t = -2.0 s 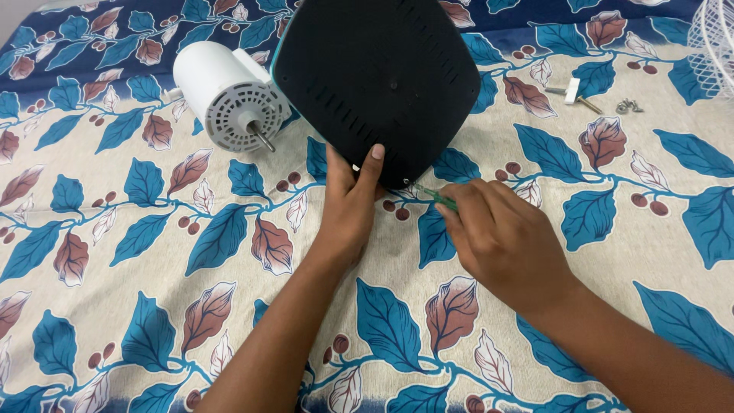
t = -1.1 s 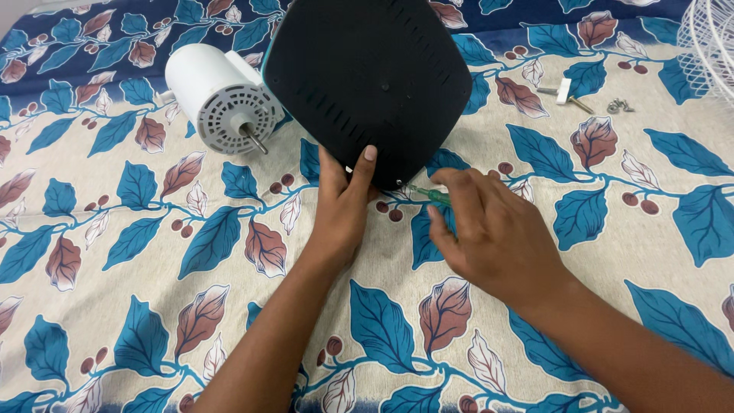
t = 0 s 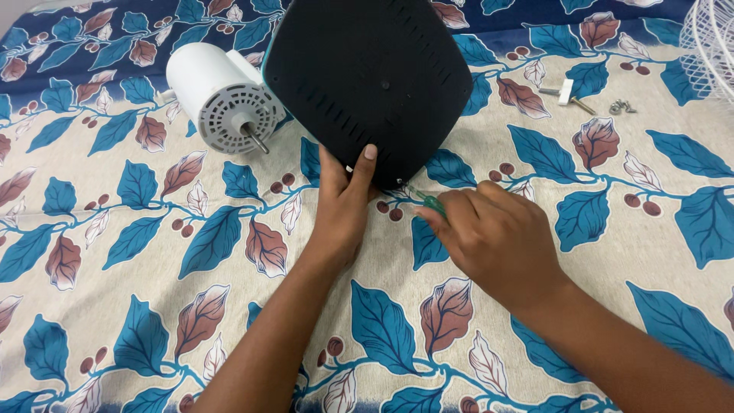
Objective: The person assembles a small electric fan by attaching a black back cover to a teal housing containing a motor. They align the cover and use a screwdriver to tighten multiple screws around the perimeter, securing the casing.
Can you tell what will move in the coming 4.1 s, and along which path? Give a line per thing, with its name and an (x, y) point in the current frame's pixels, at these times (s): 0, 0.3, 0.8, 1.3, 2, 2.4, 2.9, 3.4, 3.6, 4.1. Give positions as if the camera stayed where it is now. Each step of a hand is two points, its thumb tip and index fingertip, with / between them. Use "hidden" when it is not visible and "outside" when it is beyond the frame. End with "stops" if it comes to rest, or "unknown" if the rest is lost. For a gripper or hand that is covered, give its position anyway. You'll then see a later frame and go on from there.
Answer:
right hand: (419, 214)/(446, 203) (430, 212)/(440, 193) (440, 204)/(449, 183) (427, 206)/(448, 181) (436, 204)/(449, 181) (427, 209)/(452, 199) (427, 215)/(444, 200) (433, 213)/(441, 192) (434, 210)/(438, 192) (427, 208)/(451, 209)

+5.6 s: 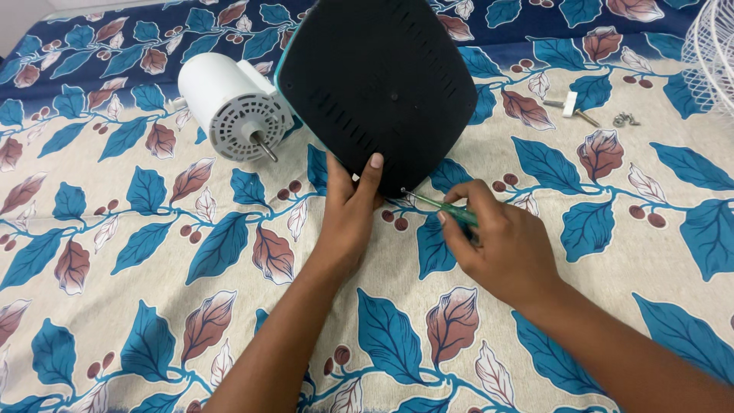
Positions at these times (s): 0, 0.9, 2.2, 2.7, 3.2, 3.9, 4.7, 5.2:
teal fan body with black cover and white motor: (377, 95) (398, 80) stops
green-handled screwdriver: (447, 209) (458, 202) (449, 200) (447, 201) (456, 196) (450, 198) (433, 199) (420, 182)
left hand: (374, 157)/(345, 129) (401, 184)/(392, 175) (396, 187)/(389, 179) (395, 186)/(390, 174) (396, 184)/(391, 175) (396, 184)/(388, 178) stops
right hand: (443, 216)/(454, 201) (458, 216)/(451, 197) (448, 212)/(443, 195) (445, 209)/(442, 195) (458, 210)/(454, 190) (455, 214)/(447, 190) (448, 221)/(438, 194) (453, 205)/(425, 182)

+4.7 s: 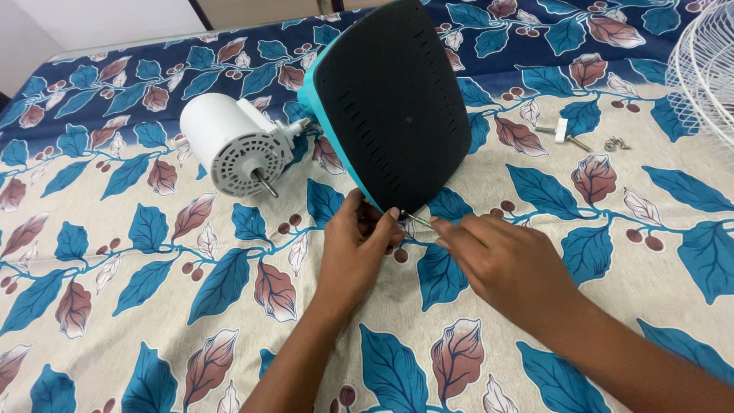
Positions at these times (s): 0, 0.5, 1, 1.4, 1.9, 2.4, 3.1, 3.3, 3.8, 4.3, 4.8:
green-handled screwdriver: (434, 227) (420, 210) (426, 221) (436, 228) (440, 231) (447, 219) (447, 223) (446, 223) (422, 223) (437, 232) (441, 225)
right hand: (449, 249)/(438, 222) (453, 233)/(424, 211) (431, 235)/(427, 219) (425, 234)/(424, 218) (424, 230)/(420, 223) (444, 223)/(438, 211) (439, 233)/(433, 214) (438, 235)/(430, 214) (425, 238)/(419, 216) (422, 231)/(419, 221) (426, 221)/(420, 218)

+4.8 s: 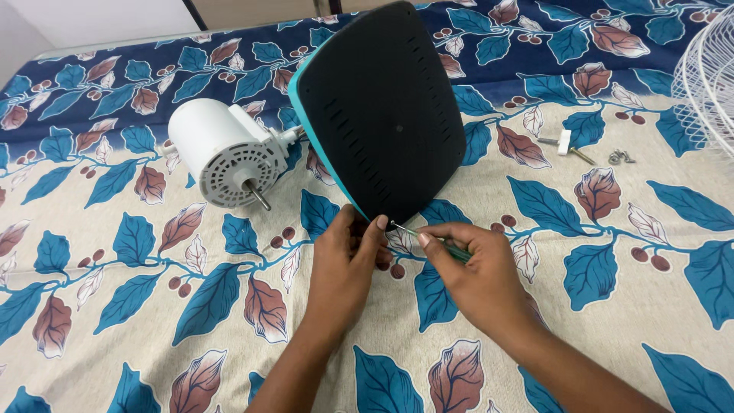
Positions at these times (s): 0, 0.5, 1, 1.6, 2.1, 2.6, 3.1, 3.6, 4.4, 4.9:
teal fan body with black cover and white motor: (380, 118) (378, 116) (377, 116) (377, 116) (372, 118) (376, 120) (387, 121) (371, 122) (326, 118) (313, 114)
green-handled screwdriver: (437, 242) (437, 242) (437, 241) (417, 236) (425, 245) (509, 211) (625, 191) (625, 172) (613, 177) (633, 182)
small silver screw: (392, 223) (389, 221) (390, 220) (392, 220) (388, 222) (317, 219) stops
left hand: (384, 218)/(378, 233) (380, 215)/(373, 235) (380, 215)/(373, 235) (384, 219)/(376, 227) (381, 221)/(375, 226) (378, 221)/(349, 205) (384, 192)/(331, 166) (398, 196)/(355, 170) (302, 176)/(315, 171) (293, 176)/(309, 161)
right hand: (421, 238)/(415, 234) (430, 253)/(423, 239) (430, 250)/(425, 234) (427, 255)/(423, 231) (417, 241)/(409, 254) (501, 213)/(499, 213) (610, 227)/(626, 200) (615, 180)/(609, 165) (617, 187)/(613, 171) (607, 189)/(610, 178)

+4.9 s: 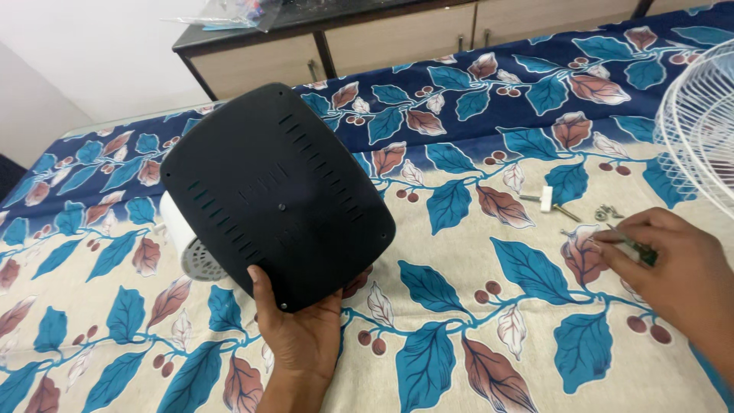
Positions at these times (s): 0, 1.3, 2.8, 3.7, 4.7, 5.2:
teal fan body with black cover and white motor: (278, 198) (321, 195) (324, 192) stops
green-handled screwdriver: (632, 244) (451, 253) (446, 252) (450, 268) (455, 255) (453, 256)
left hand: (251, 269)/(280, 240) (315, 257)/(309, 240) (319, 257)/(311, 237) (329, 261)/(324, 242) stops
right hand: (604, 251)/(606, 238) (408, 261)/(407, 249) (407, 256)/(410, 251) (444, 264)/(451, 255) (466, 265)/(457, 261) (460, 263)/(455, 258)

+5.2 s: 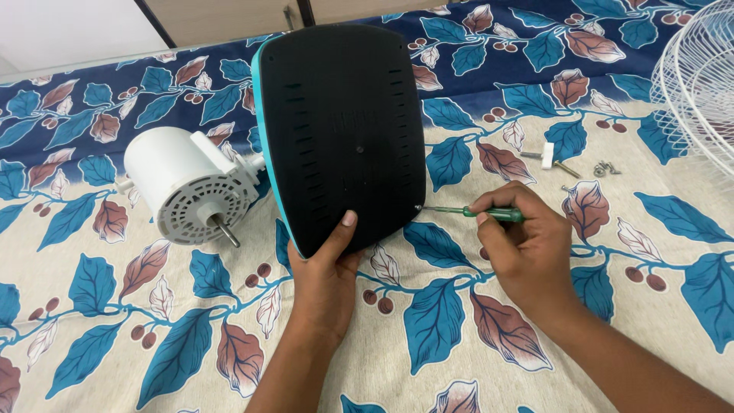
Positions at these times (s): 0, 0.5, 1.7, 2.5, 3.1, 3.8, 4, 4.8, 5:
green-handled screwdriver: (473, 212) (471, 212) (463, 219) (460, 211) (460, 215) (461, 209) (459, 210) (458, 212) (456, 214)
right hand: (480, 219)/(475, 214) (479, 221)/(473, 213) (468, 226)/(466, 219) (466, 220)/(479, 214) (461, 224)/(475, 209) (469, 216)/(462, 207) (465, 217)/(458, 209) (461, 224)/(468, 202) (455, 225)/(463, 214)

